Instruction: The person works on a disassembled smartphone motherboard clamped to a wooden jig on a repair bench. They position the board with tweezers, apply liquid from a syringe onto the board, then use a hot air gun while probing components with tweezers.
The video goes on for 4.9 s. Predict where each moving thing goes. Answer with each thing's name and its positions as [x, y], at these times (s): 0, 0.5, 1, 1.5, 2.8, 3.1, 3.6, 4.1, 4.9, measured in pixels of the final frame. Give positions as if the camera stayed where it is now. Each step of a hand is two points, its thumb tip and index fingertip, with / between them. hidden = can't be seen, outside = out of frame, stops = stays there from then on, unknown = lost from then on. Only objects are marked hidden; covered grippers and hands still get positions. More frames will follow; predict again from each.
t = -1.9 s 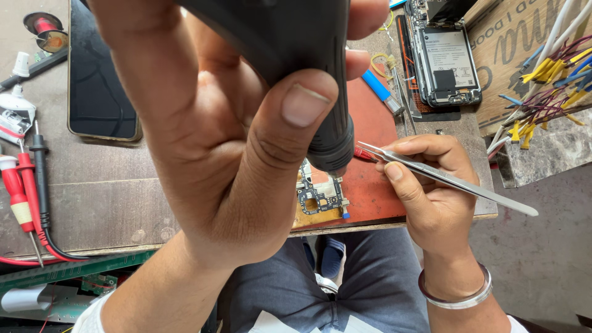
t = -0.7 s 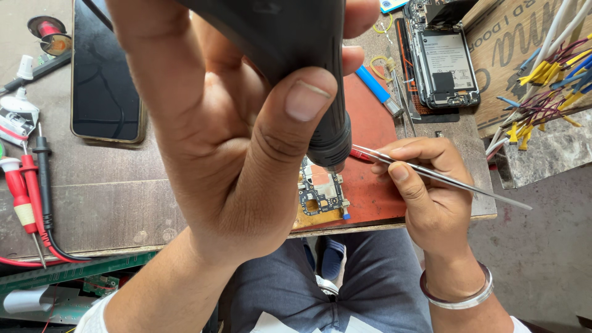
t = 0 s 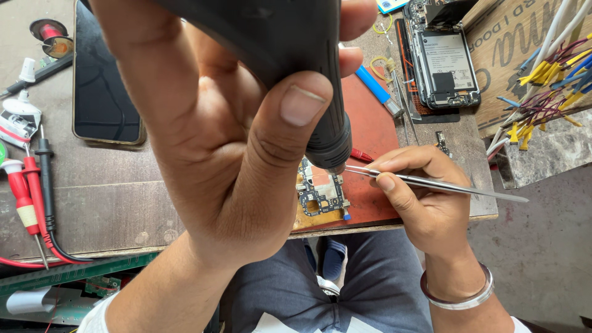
left hand: [317, 80]/outside [317, 85]/outside [316, 79]/outside [311, 76]/outside [307, 70]/outside [306, 72]/outside [302, 72]/outside [309, 76]/outside [312, 77]/outside
right hand: [383, 174]/[386, 167] [387, 172]/[392, 164] [384, 176]/[391, 171] [385, 175]/[392, 168] [383, 175]/[390, 169] [382, 175]/[390, 169] [375, 181]/[382, 175] stops

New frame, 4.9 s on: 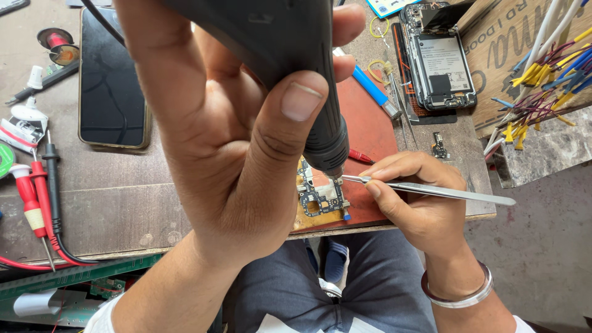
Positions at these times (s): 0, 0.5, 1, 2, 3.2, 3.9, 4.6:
black hot air gun: [299, 48] [294, 44] [286, 39] [287, 38] [277, 31] stops
left hand: [311, 78]/outside [306, 78]/outside [299, 69]/outside [298, 69]/outside [289, 61]/outside [292, 65]/outside [291, 67]/outside
right hand: [370, 182]/[378, 176] [381, 175]/[388, 171] [381, 175]/[390, 170] [381, 177]/[388, 171] [370, 178]/[374, 172] stops

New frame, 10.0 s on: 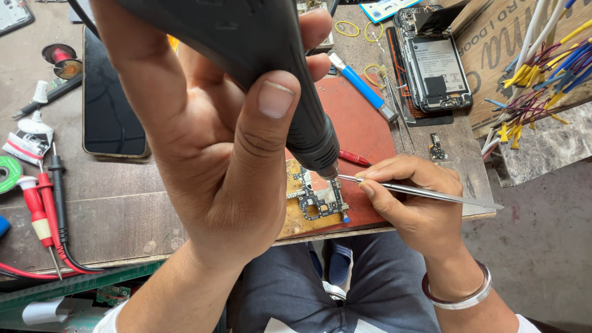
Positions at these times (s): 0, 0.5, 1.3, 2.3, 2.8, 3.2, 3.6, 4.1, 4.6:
black hot air gun: [270, 50] [272, 52] [271, 53] [267, 50] [272, 53] [273, 52] [278, 53] [284, 52] [289, 60]
long steel tweezers: [419, 191] [419, 192] [419, 192] [432, 190] [429, 189] stops
left hand: [286, 79]/outside [288, 81]/outside [283, 82]/outside [285, 82]/outside [286, 83]/outside [288, 84]/outside [288, 84]/outside [293, 80]/outside [302, 89]/outside
right hand: [365, 183]/[371, 176] [365, 182]/[372, 176] [365, 183]/[371, 176] [382, 174]/[390, 167] [381, 174]/[390, 167] [381, 174]/[391, 167] [380, 175]/[390, 167] stops

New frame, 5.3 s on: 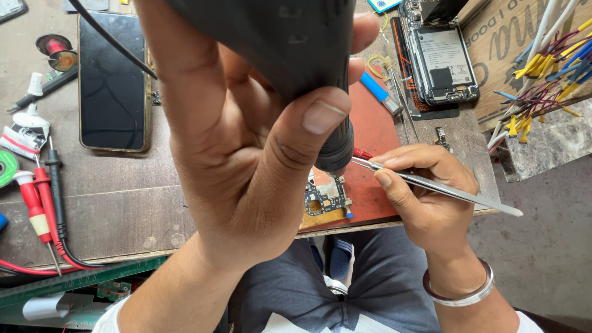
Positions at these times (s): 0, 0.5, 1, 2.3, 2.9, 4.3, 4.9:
black hot air gun: [319, 65] [321, 67] [318, 66] [299, 60] [294, 58] stops
long steel tweezers: [435, 186] [435, 185] [435, 185] [439, 168] [440, 167] [428, 170] [429, 171]
left hand: [327, 99]/outside [333, 102]/outside [333, 101]/outside [316, 91]/outside [314, 91]/outside stops
right hand: [380, 171]/[391, 163] [380, 171]/[392, 163] [381, 172]/[392, 164] [401, 161]/[402, 149] [404, 159]/[402, 150] [385, 169]/[381, 164] [385, 170]/[382, 165]

